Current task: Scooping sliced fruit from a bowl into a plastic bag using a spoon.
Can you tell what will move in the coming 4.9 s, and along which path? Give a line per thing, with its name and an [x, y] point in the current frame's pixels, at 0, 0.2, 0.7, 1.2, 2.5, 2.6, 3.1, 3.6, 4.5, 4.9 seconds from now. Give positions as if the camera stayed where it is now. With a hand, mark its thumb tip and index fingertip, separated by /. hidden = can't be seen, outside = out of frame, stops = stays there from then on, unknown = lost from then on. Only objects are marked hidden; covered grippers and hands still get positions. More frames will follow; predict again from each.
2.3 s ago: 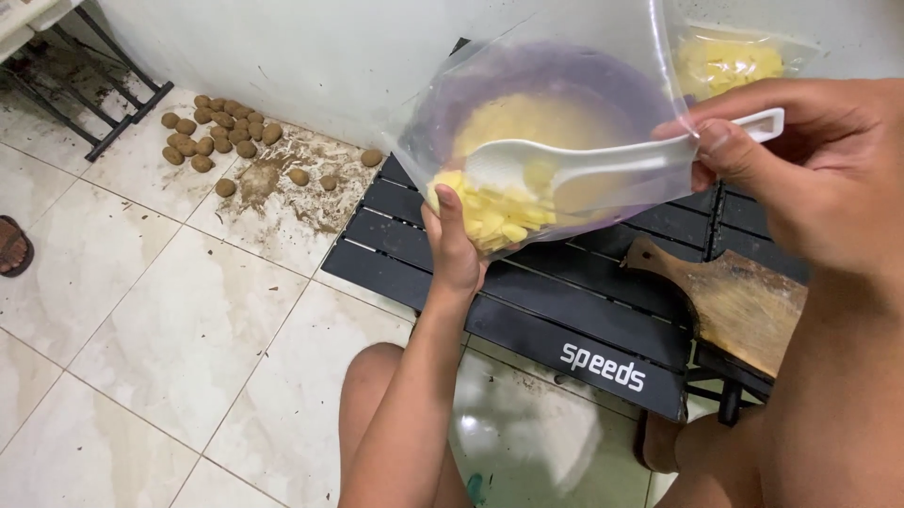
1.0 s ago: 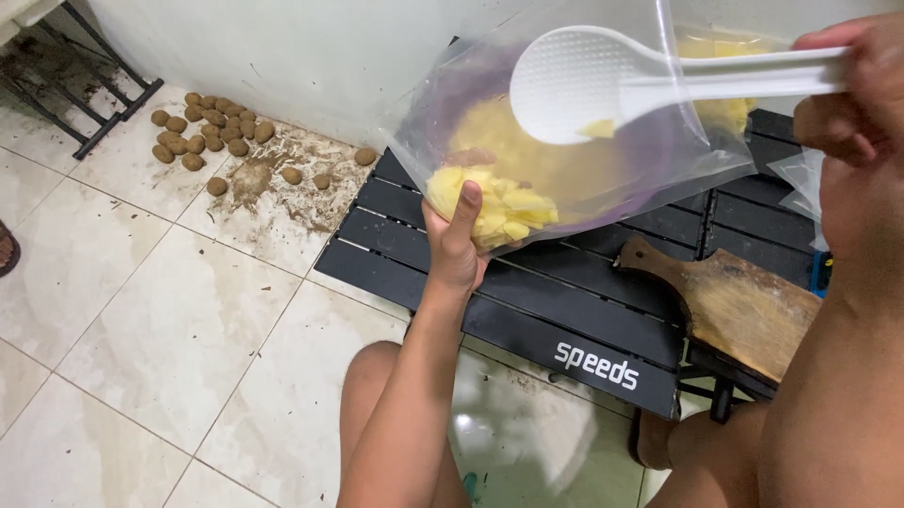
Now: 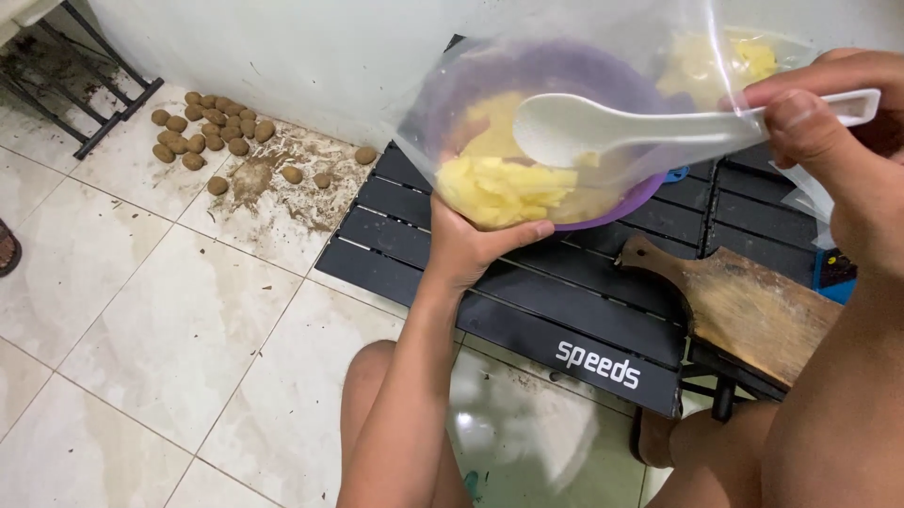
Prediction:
white plastic spoon: [664, 128] [663, 128] [669, 115] [647, 103] [678, 174] [698, 163] [732, 110] [612, 183] [778, 24] [705, 113]
open clear plastic bag of yellow slices: [558, 124] [557, 121] [553, 117] [536, 121] [459, 144] [462, 145] [471, 154] [553, 148] [518, 95] [431, 94]
left hand: [550, 230]/[519, 170] [544, 223]/[503, 154] [537, 212]/[479, 126] [526, 201]/[472, 127] [442, 189]/[439, 154] [427, 194]/[436, 144] [421, 191]/[427, 162] [503, 180]/[482, 152] [495, 156]/[459, 113] [458, 164]/[432, 124]
right hand: [768, 106]/[741, 109] [777, 106]/[735, 111] [777, 89]/[746, 94] [780, 86]/[742, 93] [742, 168]/[730, 162] [765, 156]/[751, 154] [848, 153]/[813, 136] [709, 163]/[684, 173] outside/[863, 71] [749, 93]/[743, 99]

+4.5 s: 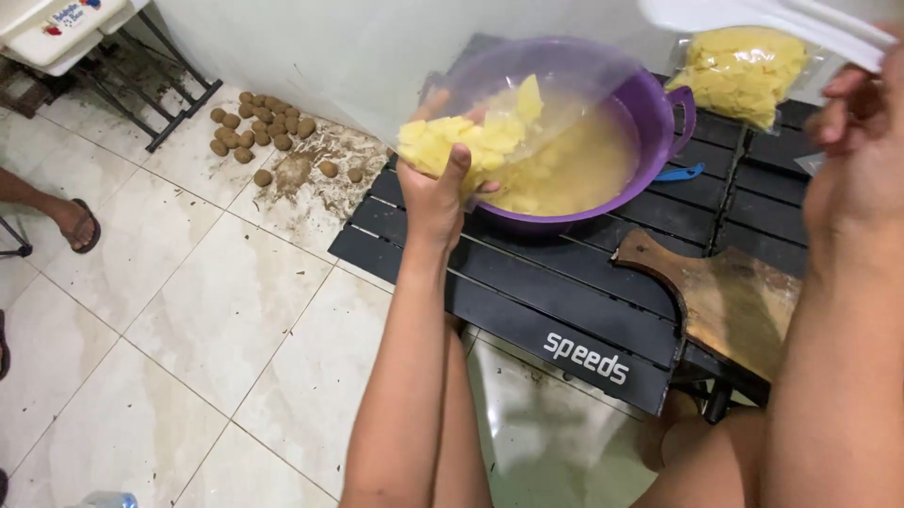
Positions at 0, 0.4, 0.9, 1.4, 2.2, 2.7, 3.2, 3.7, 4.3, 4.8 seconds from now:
white plastic spoon: [763, 11] [687, 103] hidden hidden [557, 188] [577, 174] [599, 159] [610, 186] [588, 195] [628, 145]
open clear plastic bag of yellow slices: [487, 87] [412, 88] [436, 95] [435, 95] [438, 100] [417, 93] [422, 92] [444, 96] [431, 104] [423, 97]
left hand: [458, 143]/[441, 105] [431, 151]/[418, 115] [436, 161]/[416, 118] [433, 160]/[418, 129] [430, 166]/[424, 139] [420, 151]/[403, 127] [431, 149]/[405, 124] [455, 151]/[422, 128] [443, 153]/[414, 131] [418, 156]/[409, 146]
right hand: [893, 61]/[855, 57] [729, 82]/[725, 89] [631, 139]/[640, 167] [576, 135]/[596, 148] [601, 186]/[605, 200] [620, 134]/[630, 136] [643, 182]/[645, 191] [624, 186]/[641, 152] [593, 197]/[642, 124] [631, 134]/[645, 134]

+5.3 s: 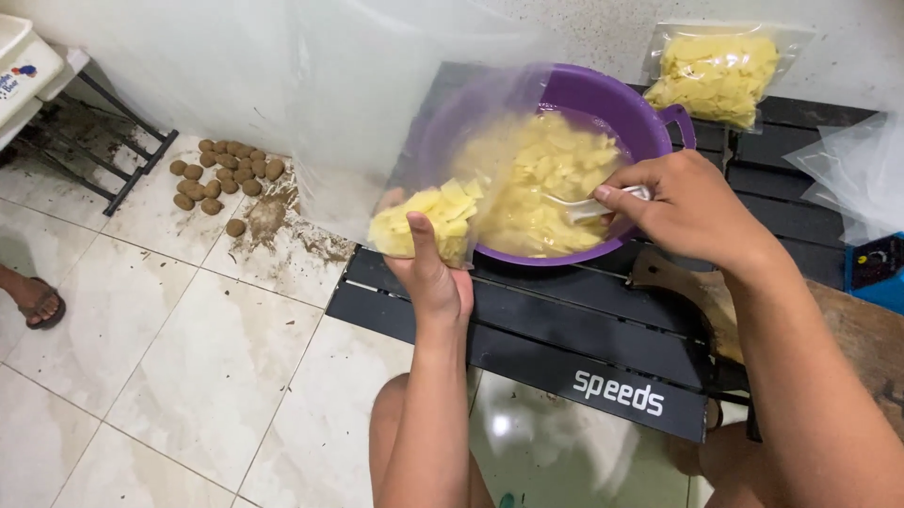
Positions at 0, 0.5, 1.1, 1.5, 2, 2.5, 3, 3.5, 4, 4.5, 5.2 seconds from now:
white plastic spoon: [596, 206] [588, 201] [572, 214] [566, 210] [568, 208] [574, 200] [551, 211] [608, 201] [609, 206] [573, 224] [548, 221]
open clear plastic bag of yellow slices: [417, 148] [425, 149] [429, 155] [385, 153] [398, 152] [438, 142] [440, 128] [456, 148] [464, 144] [455, 132] [430, 146]
left hand: [413, 217]/[399, 191] [411, 215]/[421, 202] [396, 230]/[410, 204] [365, 238]/[408, 200] [366, 235]/[407, 203] [391, 231]/[392, 203] [402, 223]/[402, 193] [409, 221]/[408, 199] [421, 212]/[420, 205] [430, 208]/[419, 189] [397, 210]/[392, 190]
right hand: [596, 191]/[594, 215] [611, 185]/[608, 120] [587, 204]/[624, 105] [589, 197]/[624, 102] [594, 196]/[628, 101] [598, 192]/[597, 184] [583, 206]/[573, 203] [661, 187]/[650, 194] [660, 194]/[652, 199] [606, 209]/[599, 211] [588, 208]/[580, 217]

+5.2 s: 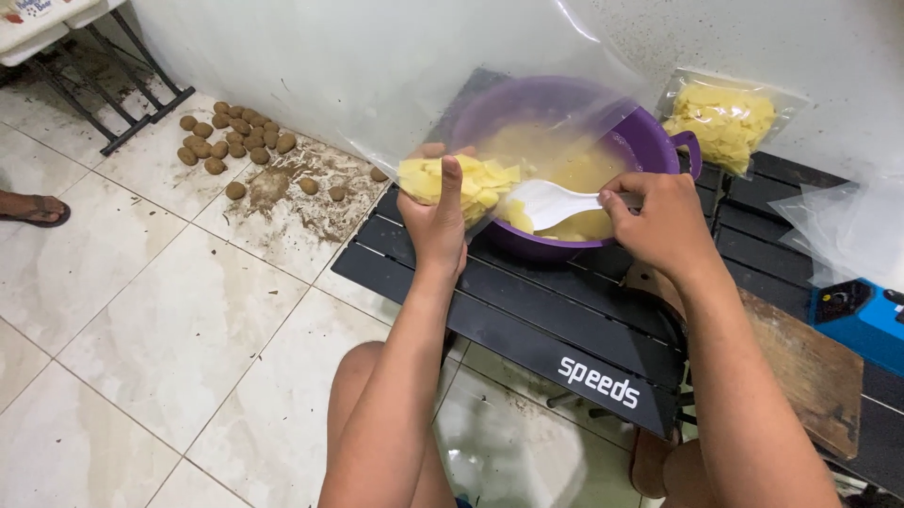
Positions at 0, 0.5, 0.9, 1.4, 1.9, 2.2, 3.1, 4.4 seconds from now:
white plastic spoon: [568, 203] [548, 207] [549, 209] [570, 209] [550, 213] [557, 215] [672, 155] [690, 227]
open clear plastic bag of yellow slices: [480, 110] [474, 112] [481, 114] [482, 114] [482, 115] [485, 115] [491, 123] [677, 245]
left hand: [442, 158]/[433, 149] [443, 150]/[436, 143] [440, 158]/[433, 154] [446, 151]/[441, 149] [440, 159]/[435, 156] [448, 159]/[443, 158] [455, 153]/[456, 161] [603, 267]/[586, 242]
right hand: [607, 195]/[597, 204] [580, 204]/[576, 208] [585, 206]/[579, 218] [611, 201]/[602, 206] [593, 210]/[588, 217] [596, 214]/[591, 221] [690, 173]/[703, 167] [717, 249]/[739, 212]

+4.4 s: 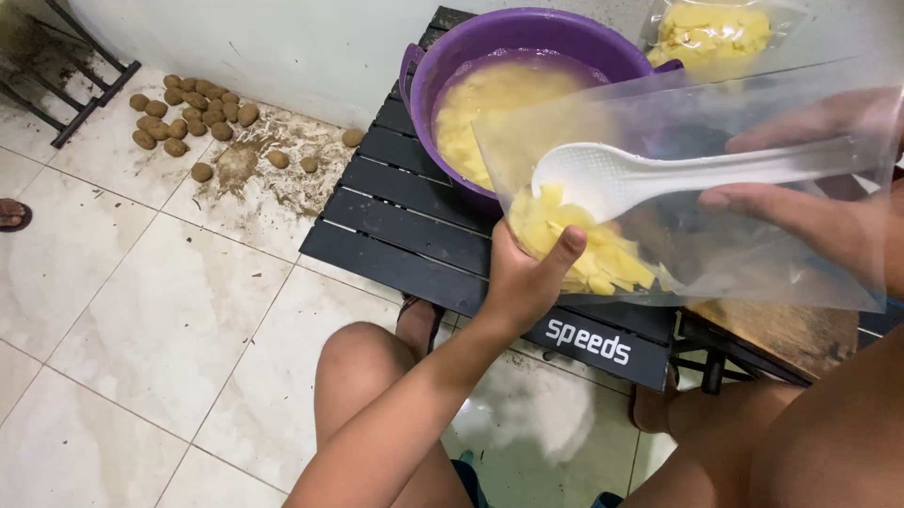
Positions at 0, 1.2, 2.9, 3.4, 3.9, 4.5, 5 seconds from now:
white plastic spoon: [678, 174] [705, 140] hidden [637, 106] [599, 134] [575, 164] [616, 133]
open clear plastic bag of yellow slices: [664, 198] [657, 152] [476, 114] [425, 89] [416, 98] [414, 93] [433, 103]
left hand: [581, 230]/[565, 201] [554, 192]/[533, 175] [402, 140]/[421, 140] [345, 142]/[394, 126] [357, 146]/[404, 109] [351, 136]/[397, 117] [372, 130]/[408, 115]
right hand: [708, 197]/[733, 152] [838, 176]/[825, 153] unknown

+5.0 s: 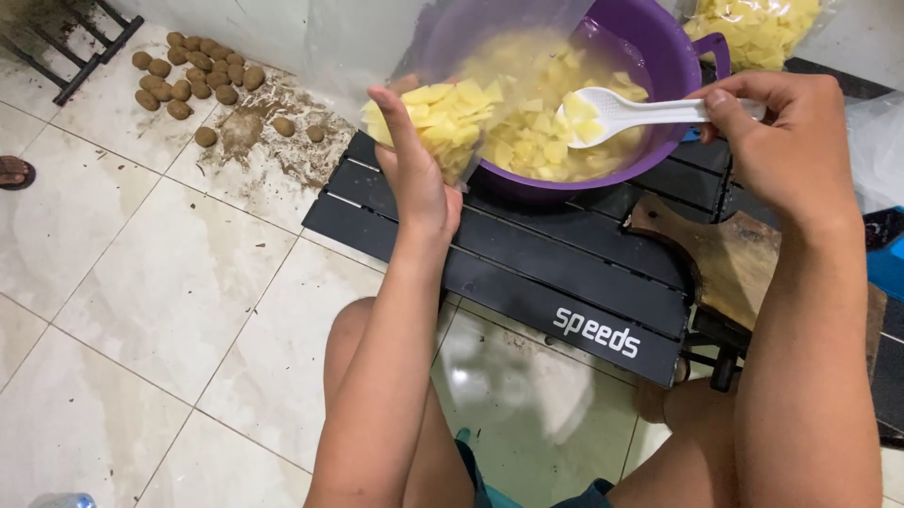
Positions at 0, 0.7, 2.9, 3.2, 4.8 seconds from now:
white plastic spoon: [643, 113] [693, 90] [711, 137] [698, 146] [707, 107]
open clear plastic bag of yellow slices: [445, 71] [450, 73] [677, 163] [684, 169] [603, 130]
left hand: [377, 98]/[418, 83] [373, 99]/[413, 78] [505, 193]/[522, 188] [510, 192]/[540, 180] [472, 130]/[505, 120]
right hand: [711, 93]/[690, 109] [781, 64]/[756, 79] [851, 108]/[829, 106] [841, 138]/[813, 137] [835, 128]/[832, 120]

